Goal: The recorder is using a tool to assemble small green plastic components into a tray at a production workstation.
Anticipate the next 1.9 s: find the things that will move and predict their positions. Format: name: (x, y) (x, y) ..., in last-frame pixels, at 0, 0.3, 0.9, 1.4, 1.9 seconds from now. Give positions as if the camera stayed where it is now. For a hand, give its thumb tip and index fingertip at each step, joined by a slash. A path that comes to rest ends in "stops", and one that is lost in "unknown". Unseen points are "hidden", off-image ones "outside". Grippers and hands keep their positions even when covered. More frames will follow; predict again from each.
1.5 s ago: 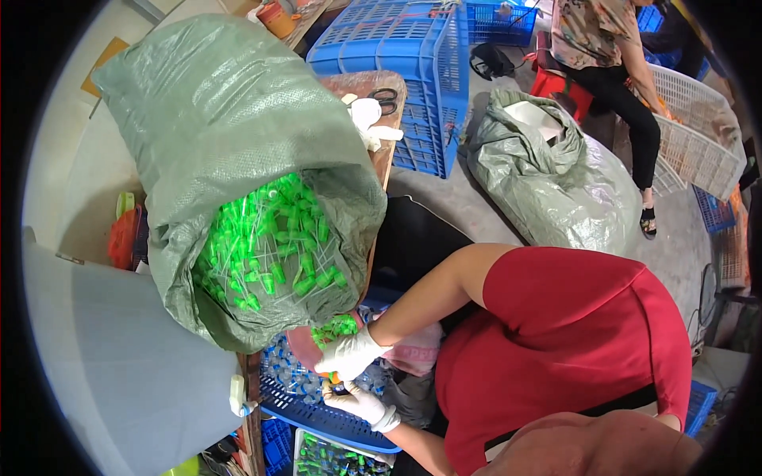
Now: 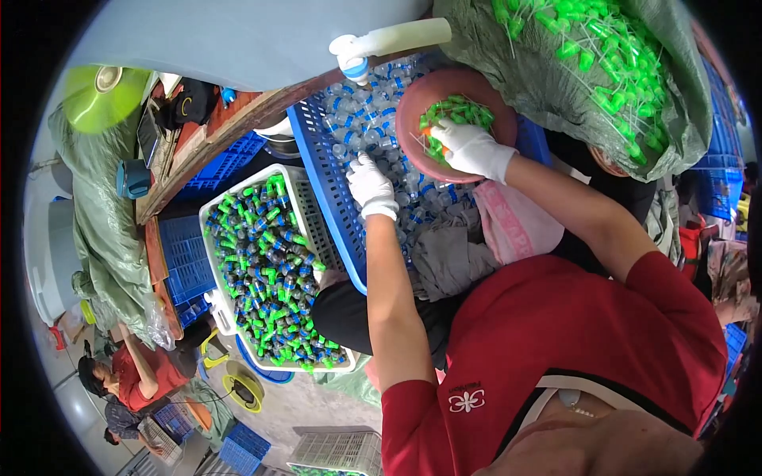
green cap with thin tube: hidden (462, 118) (462, 58) (460, 68) (464, 65)
left hand: (377, 166)/(367, 158) (383, 164)/(374, 159) (394, 98)/(366, 79) (393, 105)/(365, 86) (395, 109)/(367, 91)
right hand: (447, 149)/(434, 131) (465, 135)/(456, 115) (464, 65)/(446, 36) (459, 72)/(438, 48) (465, 74)/(443, 41)

